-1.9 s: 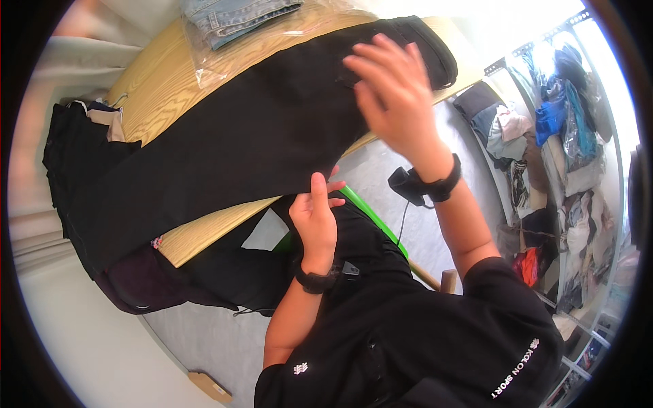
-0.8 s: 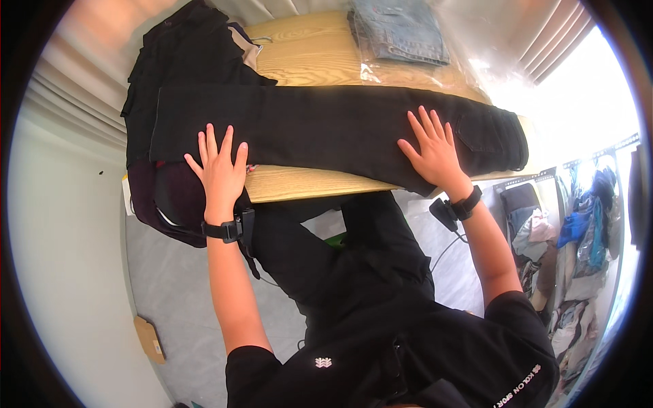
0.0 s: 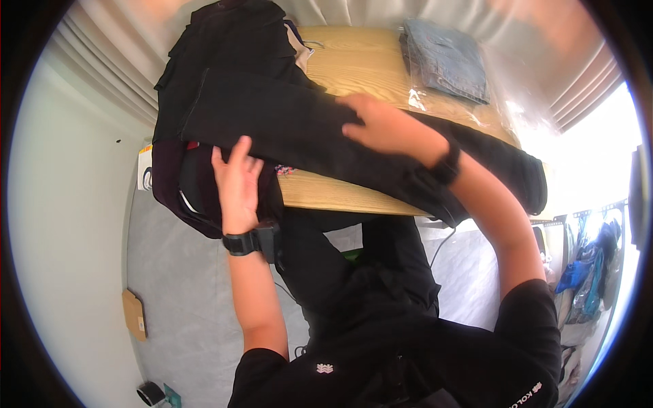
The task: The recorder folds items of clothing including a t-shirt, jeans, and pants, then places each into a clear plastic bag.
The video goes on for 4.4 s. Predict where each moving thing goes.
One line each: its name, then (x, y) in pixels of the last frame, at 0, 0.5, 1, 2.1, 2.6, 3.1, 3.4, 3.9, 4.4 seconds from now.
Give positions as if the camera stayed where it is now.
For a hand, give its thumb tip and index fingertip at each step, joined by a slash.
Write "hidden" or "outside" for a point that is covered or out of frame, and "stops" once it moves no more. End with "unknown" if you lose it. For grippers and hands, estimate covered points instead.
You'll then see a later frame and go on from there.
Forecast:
black jeans: (342, 145) (321, 143) (317, 132) (416, 158) (442, 140) (442, 140) (442, 140) (442, 140) (463, 170)
left hand: (247, 140)/(225, 141) (289, 153)/(228, 142) (268, 117)/(254, 107) (333, 166)/(357, 144) (339, 152)/(351, 116) (349, 170)/(345, 120) unknown
right hand: (346, 131)/(339, 102) (326, 110)/(320, 90) (321, 159)/(323, 121) (401, 130)/(421, 97) (396, 143)/(394, 105) (405, 183)/(421, 144) (389, 149)/(408, 116) (506, 198)/(527, 184) (539, 201)/(532, 200)

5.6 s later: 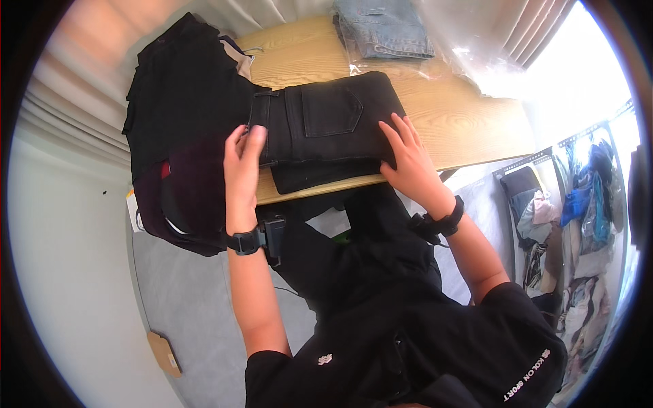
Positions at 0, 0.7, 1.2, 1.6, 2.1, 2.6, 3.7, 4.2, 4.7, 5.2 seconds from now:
black jeans: (326, 124) (335, 126) (402, 130) (402, 130) (402, 130) (431, 148) (482, 176) (479, 195) (411, 236) (425, 207)
clear plastic bag: hidden hidden (470, 43) (461, 34) (379, 39) (389, 61) (359, 44) (368, 61) (385, 61) (385, 65)
clear plastic bag: hidden hidden hidden hidden (353, 18) (350, 64) hidden hidden hidden (295, 76)
left hand: (259, 128)/(255, 127) (282, 151)/(265, 129) (309, 184)/(302, 161) (341, 248)/(366, 226) (265, 186)/(292, 145) (333, 123)/(303, 88) (322, 52)/(310, 51) (330, 71)/(326, 71) (367, 91)/(355, 84) (393, 144)/(406, 127)
right hand: (390, 160)/(382, 125) (409, 156)/(389, 126) (484, 93)/(487, 77) (473, 57)/(467, 49) (404, 208)/(382, 200) (462, 178)/(448, 175) (521, 251)/(521, 224) (512, 256)/(504, 231) (479, 262)/(469, 262) (478, 253)/(467, 251)

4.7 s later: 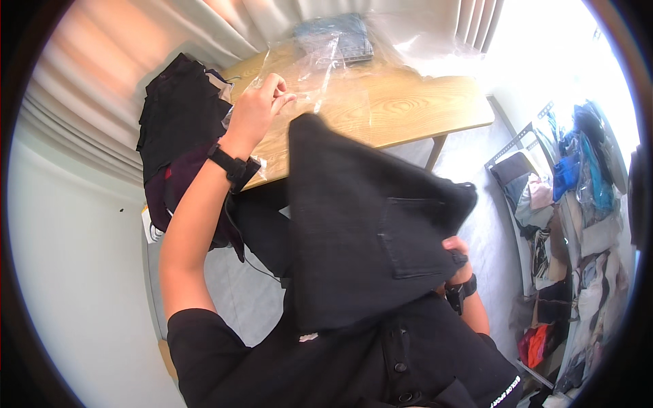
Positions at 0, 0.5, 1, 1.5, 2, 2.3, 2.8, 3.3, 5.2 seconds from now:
black jeans: (367, 219) (370, 188) (368, 148) (355, 133) (347, 149) (348, 125) (348, 115) (341, 94) (267, 71)
clear plastic bag: (306, 71) (287, 74) (284, 75) (286, 81) (293, 77) (282, 78) (257, 62) (227, 29) (230, 21)
left hand: (291, 97)/(283, 94) (306, 129)/(307, 113) (287, 126)/(294, 103) (284, 131)/(279, 114) (282, 129)/(283, 125) (260, 132)/(265, 120) (249, 140)/(250, 117) (239, 131)/(230, 118) (214, 77)/(203, 64)
right hand: (445, 241)/(433, 241) (434, 228)/(422, 227) (420, 188)/(413, 186) (406, 159)/(399, 160) (406, 164)/(393, 166) (411, 152)/(392, 152) (397, 154)/(382, 156) (372, 156)/(378, 131) (330, 142)/(319, 138)

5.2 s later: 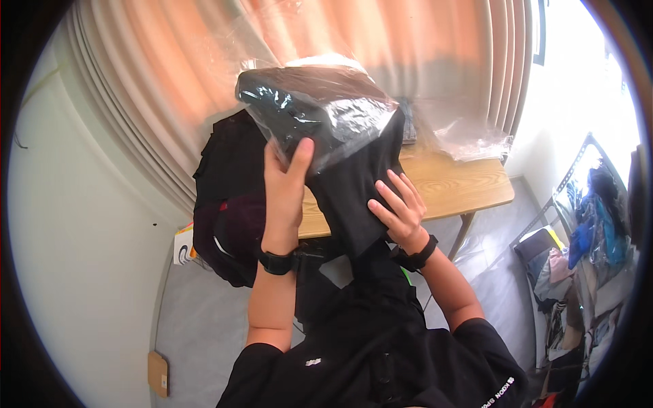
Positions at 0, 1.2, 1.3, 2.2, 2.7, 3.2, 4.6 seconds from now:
black jeans: (337, 143) (364, 113) (364, 114) (386, 118) (441, 155) (404, 102) (376, 117)
clear plastic bag: (316, 97) (347, 98) (350, 99) (385, 125) (441, 159) (406, 107) (376, 119)
clear plastic bag: (312, 158) (312, 158) (312, 158) (312, 158) (312, 158) (328, 193) (326, 205)
left hand: (305, 139)/(292, 125) (363, 190)/(367, 176) (357, 186)/(352, 170) (357, 237)/(341, 214) (338, 171)/(341, 166) (327, 256)/(319, 242) (353, 272)/(344, 241)
right hand: (376, 207)/(369, 202) (397, 170)/(389, 170) (398, 168)/(389, 169) (413, 156)/(402, 149) (482, 199)/(477, 191) (443, 133)/(426, 119) (351, 248)/(350, 231)

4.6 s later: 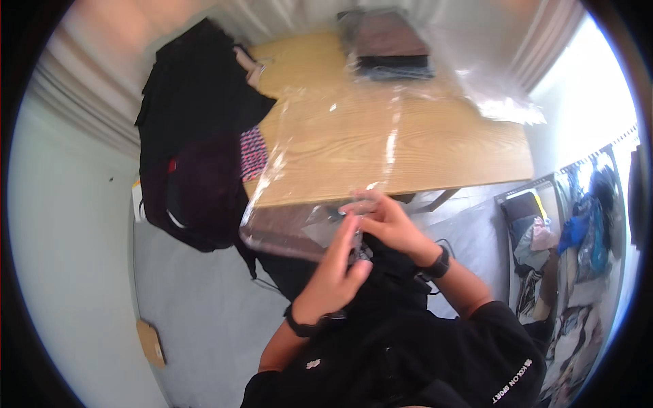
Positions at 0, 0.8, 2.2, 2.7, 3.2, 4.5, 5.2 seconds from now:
clear plastic bag: (326, 173) (309, 208) (320, 105) stops
black t-shirt: (202, 90) (202, 90) (202, 90) (148, 81) (342, 230) (337, 272) (361, 232)
left hand: (363, 264)/(349, 218) (304, 241)/(300, 220) (220, 129)/(211, 115) (121, 89)/(121, 83) (316, 302)/(345, 253) (272, 264)/(299, 215) (338, 234)/(303, 169)
right hand: (355, 223)/(350, 195) (368, 207)/(350, 185) (362, 200)/(363, 165) (314, 189)/(319, 160) (354, 138)/(318, 148) (342, 294)/(362, 225) (332, 295)/(313, 281)

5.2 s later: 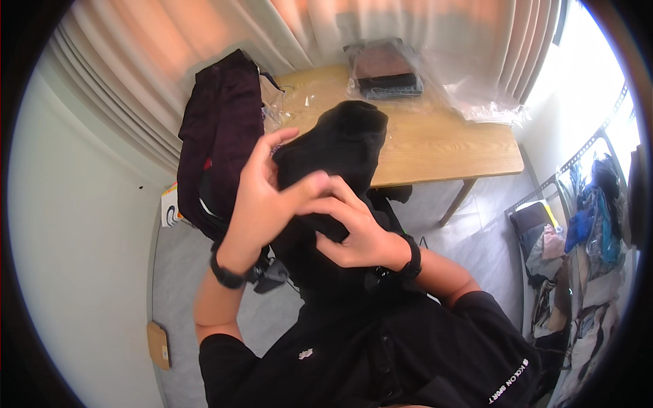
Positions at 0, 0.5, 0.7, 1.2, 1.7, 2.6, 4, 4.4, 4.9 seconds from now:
black t-shirt: (332, 168) (326, 94) (384, 81) (389, 106) (365, 116) (359, 172) (333, 178) (345, 194) (433, 188)
left hand: (317, 171)/(299, 136) (232, 27)/(224, 9) outside (305, 92)/(282, 78) (304, 168)/(278, 150) (324, 231)/(318, 197) (280, 178)/(269, 169) (308, 163)/(287, 155) (332, 198)/(335, 179)
right hand: (318, 237)/(299, 205) (334, 237)/(329, 221) (336, 254)/(310, 215) (450, 122)/(426, 105) (408, 125)/(406, 118) (411, 183)/(397, 177) (374, 181)/(375, 154) (379, 208)/(369, 205) (463, 210)/(451, 209)

